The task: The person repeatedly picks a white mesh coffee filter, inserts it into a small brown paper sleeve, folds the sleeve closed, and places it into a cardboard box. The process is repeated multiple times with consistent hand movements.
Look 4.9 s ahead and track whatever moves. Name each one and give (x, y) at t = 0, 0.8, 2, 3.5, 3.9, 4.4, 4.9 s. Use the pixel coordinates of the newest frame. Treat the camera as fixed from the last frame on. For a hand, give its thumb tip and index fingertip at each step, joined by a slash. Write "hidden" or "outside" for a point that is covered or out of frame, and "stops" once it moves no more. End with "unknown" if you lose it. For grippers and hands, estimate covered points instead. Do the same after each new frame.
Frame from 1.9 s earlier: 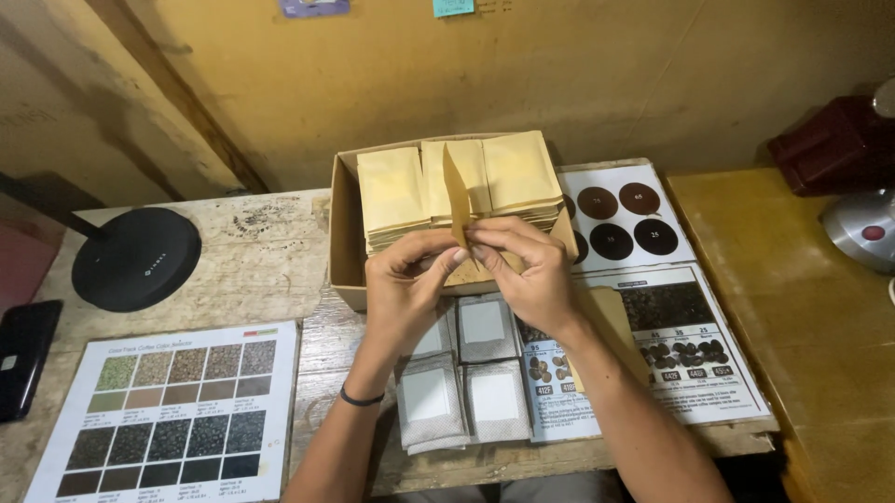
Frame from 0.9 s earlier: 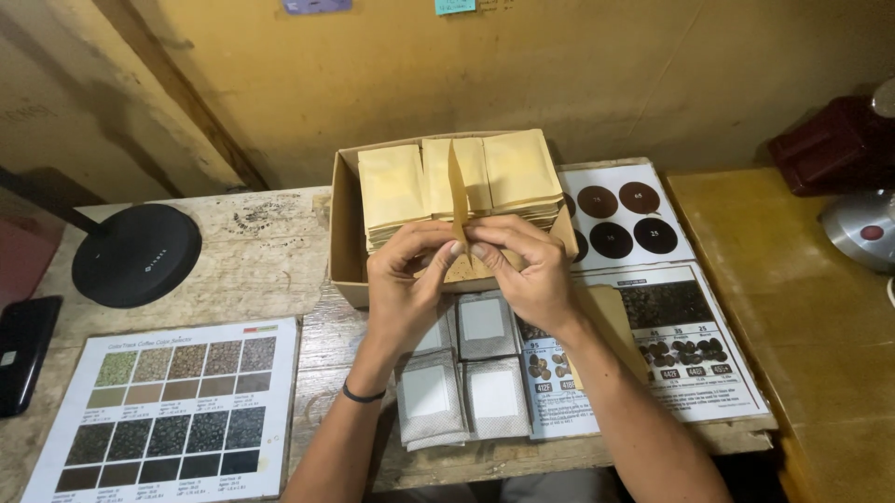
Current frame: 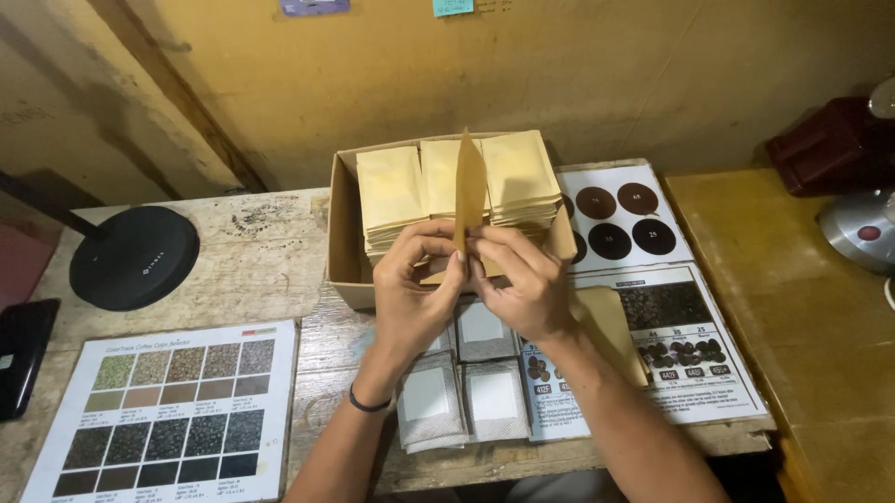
brown paper sleeve: (468, 190) (441, 229) (456, 229) (477, 202) (398, 250) stops
left hand: (462, 253)/(461, 250) (385, 216)/(379, 195) (404, 225)/(407, 227) (386, 220)/(384, 213) (373, 221)/(381, 207) (386, 219)/(426, 216) (389, 219)/(426, 216)
right hand: (466, 252)/(467, 246) (496, 241)/(492, 231) (506, 221)/(504, 226) (532, 215)/(524, 217) (407, 319)/(414, 294) (470, 266)/(460, 274) (475, 329)/(510, 308)

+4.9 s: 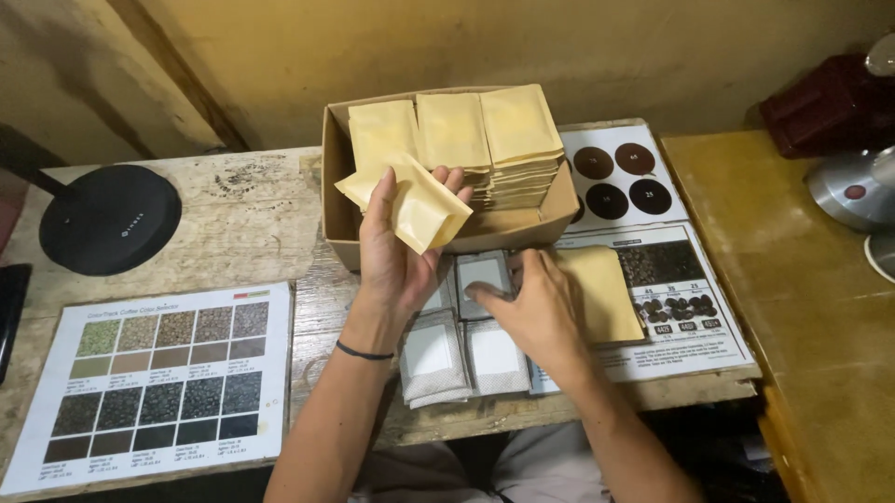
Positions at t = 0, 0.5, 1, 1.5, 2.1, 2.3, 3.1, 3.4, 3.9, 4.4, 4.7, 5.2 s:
brown paper sleeve: (407, 203) (397, 199) (377, 191) (366, 183) (382, 182) (384, 183) (400, 189) stops
white mesh coffee filter: (484, 281) (482, 282) (490, 246) (450, 228) (458, 238) (455, 242) (461, 255) (463, 257) (469, 255) stops
left hand: (392, 171)/(428, 170) (381, 169)/(417, 170) (352, 162)/(391, 157) (345, 161)/(386, 149) (367, 162)/(421, 147) (368, 162)/(425, 147) (392, 171)/(448, 157) (393, 170)/(450, 155) (399, 171)/(459, 160) (385, 172)/(451, 157) (388, 173)/(451, 157) (391, 173)/(457, 162)
right hand: (479, 286)/(513, 266) (473, 291)/(508, 269) (502, 225)/(503, 209) (459, 207)/(453, 197) (463, 217)/(457, 212) (459, 220)/(452, 217) (462, 213)/(461, 229) (463, 214)/(466, 234) (473, 207)/(475, 233) (461, 201)/(458, 225) (456, 207)/(452, 224) (453, 231)/(478, 209)

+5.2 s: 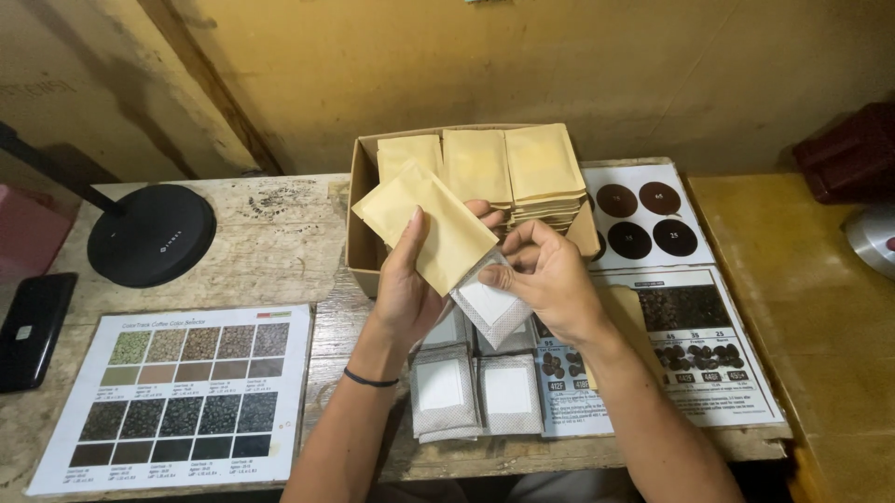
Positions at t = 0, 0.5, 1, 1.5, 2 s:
brown paper sleeve: (427, 226) (426, 227) (423, 226) (420, 226) (407, 222)
white mesh coffee filter: (492, 299) (491, 301) (489, 295) (492, 287) (500, 277)
left hand: (416, 213)/(481, 202) (415, 212)/(479, 202) (412, 212)/(475, 200) (410, 210)/(473, 197) (393, 206)/(456, 193)
right hand: (473, 271)/(499, 249) (471, 278)/(502, 254) (471, 270)/(485, 245) (487, 256)/(493, 224) (497, 244)/(517, 224)

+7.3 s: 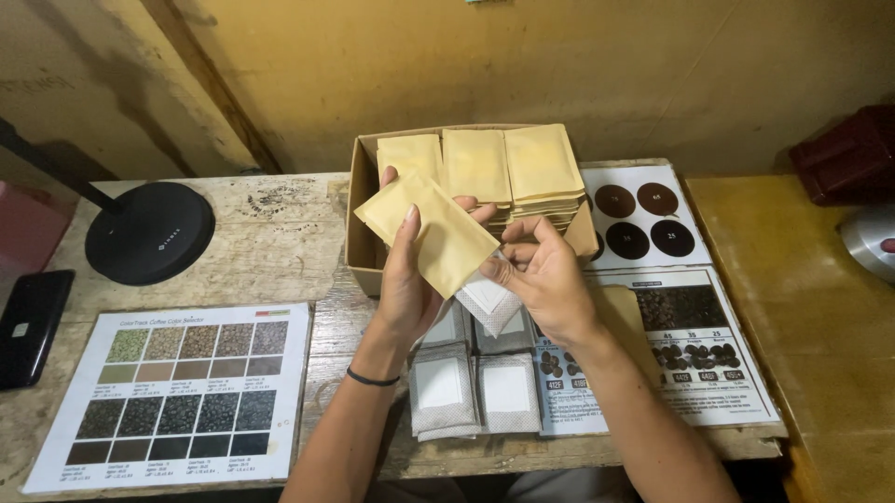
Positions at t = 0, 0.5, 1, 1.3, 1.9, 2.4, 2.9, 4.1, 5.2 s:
brown paper sleeve: (428, 231) (435, 235) (448, 199) (439, 186) (411, 222) (402, 226) (417, 229) (424, 230) (423, 241)
white mesh coffee filter: (484, 291) (491, 289) (526, 237) (505, 246) (466, 274) (442, 275) (440, 277) (448, 279) (442, 288)
left hand: (410, 200)/(470, 187) (398, 211)/(464, 185) (474, 244)/(356, 175) (457, 230)/(410, 188) (403, 209)/(458, 189) (378, 208)/(430, 189) (400, 203)/(443, 199) (399, 202)/(447, 199) (401, 202)/(418, 184)
right hand: (477, 261)/(501, 235) (486, 257)/(504, 238) (558, 213)/(508, 234) (511, 236)/(505, 236) (475, 270)/(484, 247) (460, 285)/(462, 259) (460, 280)/(443, 271) (477, 273)/(459, 271) (458, 286)/(447, 278)

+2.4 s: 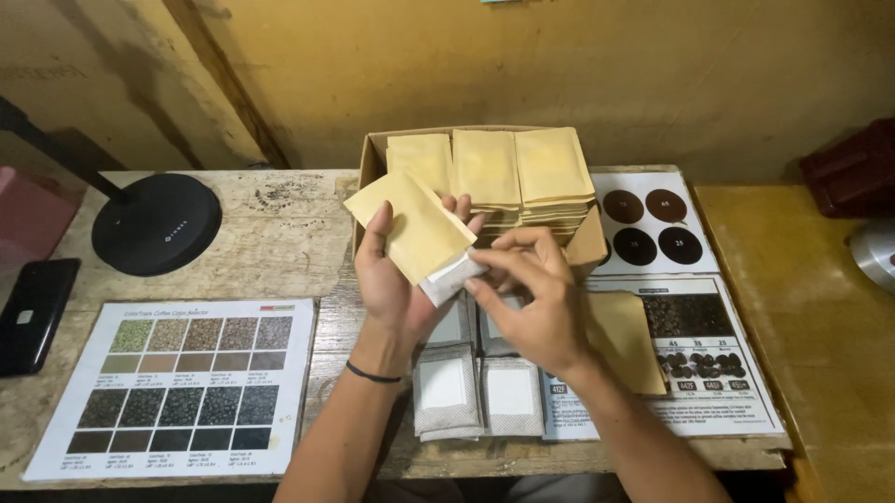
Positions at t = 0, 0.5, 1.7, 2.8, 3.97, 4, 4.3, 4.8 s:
brown paper sleeve: (411, 225) (426, 228) (433, 229) (431, 241) (434, 241) stops
left hand: (387, 206)/(440, 189) (409, 202)/(453, 199) (409, 201)/(457, 199) (410, 201)/(427, 183) (420, 206)/(426, 187) (420, 206)/(426, 186) (421, 206)/(426, 181) (424, 205)/(432, 179)
right hand: (468, 286)/(472, 260) (469, 281)/(452, 271) (487, 274)/(469, 272) (467, 287)/(457, 279) (463, 285)/(452, 275) (462, 286)/(451, 275) (462, 287)/(454, 276) (455, 293)/(474, 279)

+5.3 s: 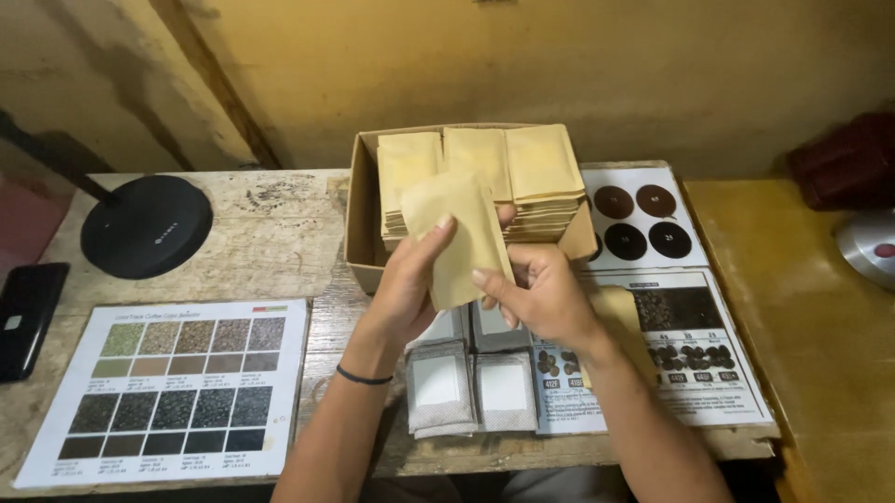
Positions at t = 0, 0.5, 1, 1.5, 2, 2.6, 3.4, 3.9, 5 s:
brown paper sleeve: (457, 239) (491, 195) (482, 197) (447, 203) (398, 159) (414, 168) stops
left hand: (451, 218)/(481, 215) (490, 242)/(485, 238) (488, 237)/(481, 222) (436, 221)/(428, 216) (391, 170)/(353, 151) (405, 173)/(393, 164) (560, 373)/(568, 354) (598, 390)/(595, 374) (600, 389)/(597, 362)
right hand: (478, 273)/(483, 276) (500, 230)/(505, 250) (489, 239)/(500, 264) (493, 246)/(502, 263) (500, 242)/(508, 250) (501, 242)/(507, 251) (614, 241)/(614, 230) (639, 399)/(625, 364) (640, 392)/(635, 387)

